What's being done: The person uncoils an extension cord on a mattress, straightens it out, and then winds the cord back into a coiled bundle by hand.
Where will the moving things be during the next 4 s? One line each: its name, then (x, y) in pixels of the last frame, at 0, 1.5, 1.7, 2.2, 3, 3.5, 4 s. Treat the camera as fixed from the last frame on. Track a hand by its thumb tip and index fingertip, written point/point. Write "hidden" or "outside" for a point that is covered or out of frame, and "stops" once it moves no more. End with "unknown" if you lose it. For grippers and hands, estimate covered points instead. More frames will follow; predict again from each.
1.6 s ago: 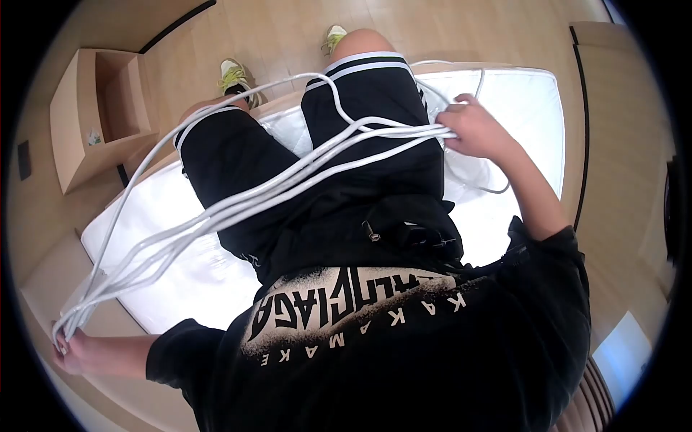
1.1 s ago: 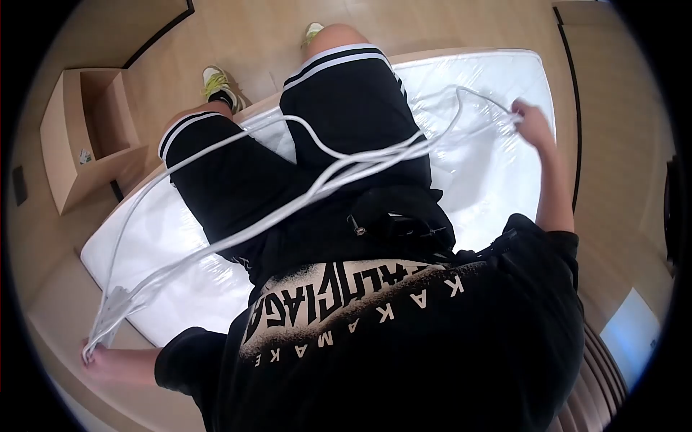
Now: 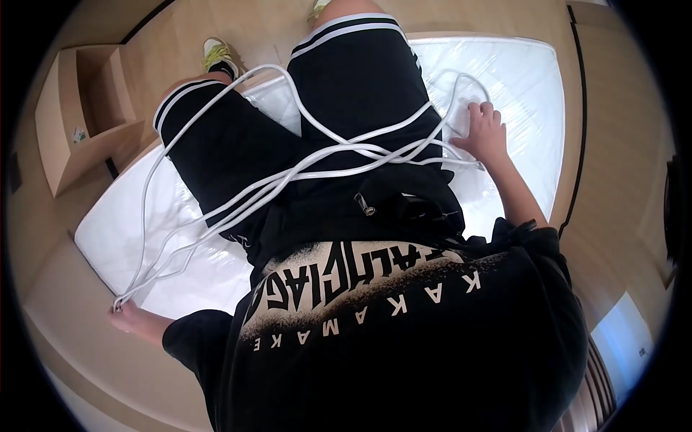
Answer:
white extension cord: (297, 173) (317, 159) (309, 158) (338, 158) (331, 167) (335, 162) (340, 159)
left hand: (119, 299)/(116, 305) (103, 293)/(107, 295) (101, 294)/(106, 296) (105, 297)/(109, 298) (110, 288)/(109, 295) (105, 287)/(105, 287) (122, 283)/(119, 280)
right hand: (458, 141)/(474, 112) (499, 96)/(504, 98) (487, 101)/(499, 97) (565, 93)/(559, 97) (573, 107)/(574, 107) (513, 156)/(521, 135) (476, 146)/(464, 157)

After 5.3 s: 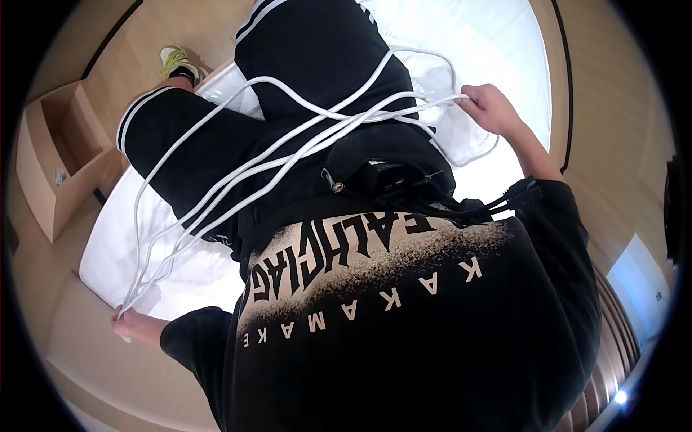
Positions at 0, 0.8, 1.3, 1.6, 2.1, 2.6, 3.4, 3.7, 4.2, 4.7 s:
white extension cord: (308, 147) (298, 147) (254, 178) (210, 208) (200, 213) (312, 148) (363, 108) (525, 34) (605, 164) (655, 214)
left hand: (115, 314)/(115, 313) (127, 311)/(122, 305) (113, 314)/(112, 311) (112, 313)/(112, 304) (116, 320)/(113, 312) (140, 342)/(145, 339) (164, 155)/(134, 136) (497, 66)/(478, 19) (545, 301)/(638, 197) unknown
right hand: (459, 100)/(468, 106) (468, 102)/(462, 68) (498, 63)/(494, 56) (496, 59)/(492, 41) (488, 59)/(486, 30) (471, 82)/(457, 62) (504, 20)/(506, 13) unknown

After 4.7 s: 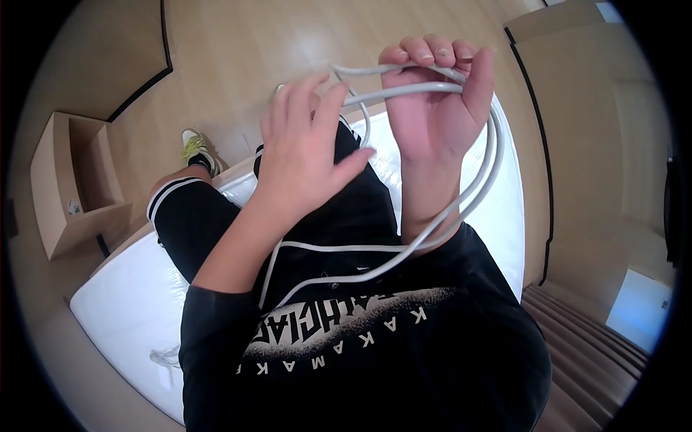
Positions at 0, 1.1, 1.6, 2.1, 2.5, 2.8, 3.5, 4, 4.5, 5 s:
white extension cord: (454, 205) (334, 260) (286, 231) (308, 242) (321, 248) (305, 242) (254, 260) (252, 261) (205, 307) (250, 284)
left hand: (351, 137)/(341, 83) (319, 137)/(305, 124) (264, 247)/(259, 229) (259, 307)/(242, 286) (217, 302)/(214, 287) (204, 312)/(198, 303) (192, 328)/(164, 317) (181, 334)/(170, 327) (85, 360)/(86, 358) (106, 260)/(98, 257)
right hand: (497, 56)/(473, 65) (431, 150)/(389, 92) (538, 89)/(539, 97) (597, 106)/(596, 114) (560, 85)/(575, 81) (514, 77)/(532, 65) (475, 153)/(480, 158) (389, 139)/(386, 129) (229, 303)/(212, 280) (233, 288)/(184, 243)

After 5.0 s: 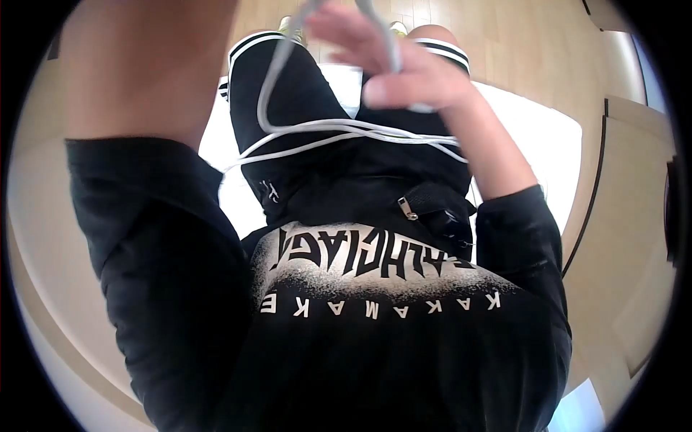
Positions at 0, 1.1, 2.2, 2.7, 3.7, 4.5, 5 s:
white extension cord: (351, 127) (441, 168) (280, 96) (281, 110) (313, 132) (310, 146) (354, 131)
left hand: (165, 20)/(155, 19) (303, 93)/(312, 82) (144, 95)/(148, 91) (159, 127)/(157, 125) (194, 182)/(186, 186) (128, 188)/(130, 198) (158, 172)/(143, 152)
right hand: (365, 89)/(319, 13) (571, 307)/(567, 311) (441, 140)/(440, 111) (463, 148)/(461, 151) (531, 144)/(532, 152) (357, 128)/(337, 100) (447, 118)/(456, 119)

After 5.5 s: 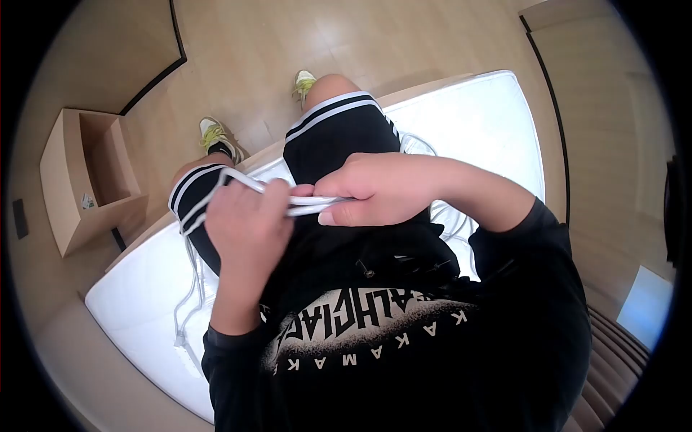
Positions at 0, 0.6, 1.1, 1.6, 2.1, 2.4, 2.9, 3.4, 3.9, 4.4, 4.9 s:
white extension cord: (303, 202) (347, 216) (302, 170) (337, 176) (331, 195) (330, 199) (308, 128) (355, 61) (254, 56) (322, 78) (326, 20)
left hand: (281, 188)/(272, 196) (85, 261)/(86, 266) (145, 277)/(121, 259) (326, 183)/(319, 164) (244, 235)/(214, 231) (171, 256)/(162, 258) (232, 274)/(208, 233) (322, 73)/(322, 78) (184, 124)/(192, 138) (316, 109)/(294, 56) (298, 69)/(292, 66)
right hand: (329, 219)/(347, 211) (459, 187)/(464, 179) (407, 190)/(404, 197) (359, 203)/(350, 193) (445, 144)/(443, 136) (458, 155)/(453, 148) (472, 104)/(464, 102) (423, 101)/(417, 91) (416, 69)/(404, 79) (380, 103)/(372, 97) (428, 44)/(420, 56)

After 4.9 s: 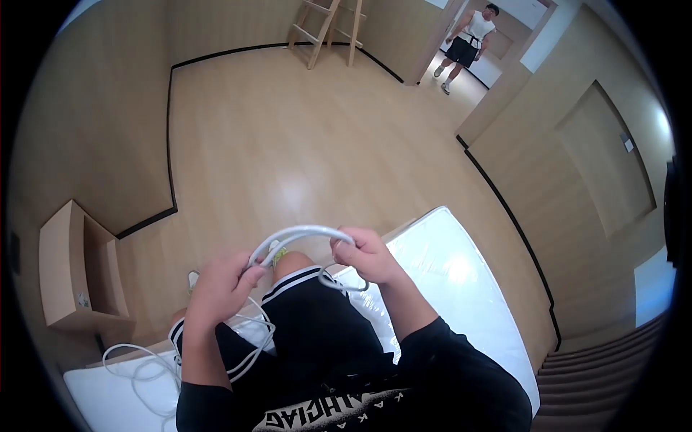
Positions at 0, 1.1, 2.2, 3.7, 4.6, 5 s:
white extension cord: (276, 238) (290, 263) (295, 357) (257, 281) (277, 318) (290, 382)
left hand: (263, 269)/(260, 265) (294, 283)/(284, 258) (269, 279)/(259, 278) (255, 297)/(254, 301) (207, 227)/(208, 222) (262, 222)/(255, 207)
right hand: (332, 245)/(332, 251) (287, 263)/(275, 236) (331, 251)/(327, 259) (382, 233)/(369, 246) (343, 291)/(329, 286) (294, 305)/(277, 299)

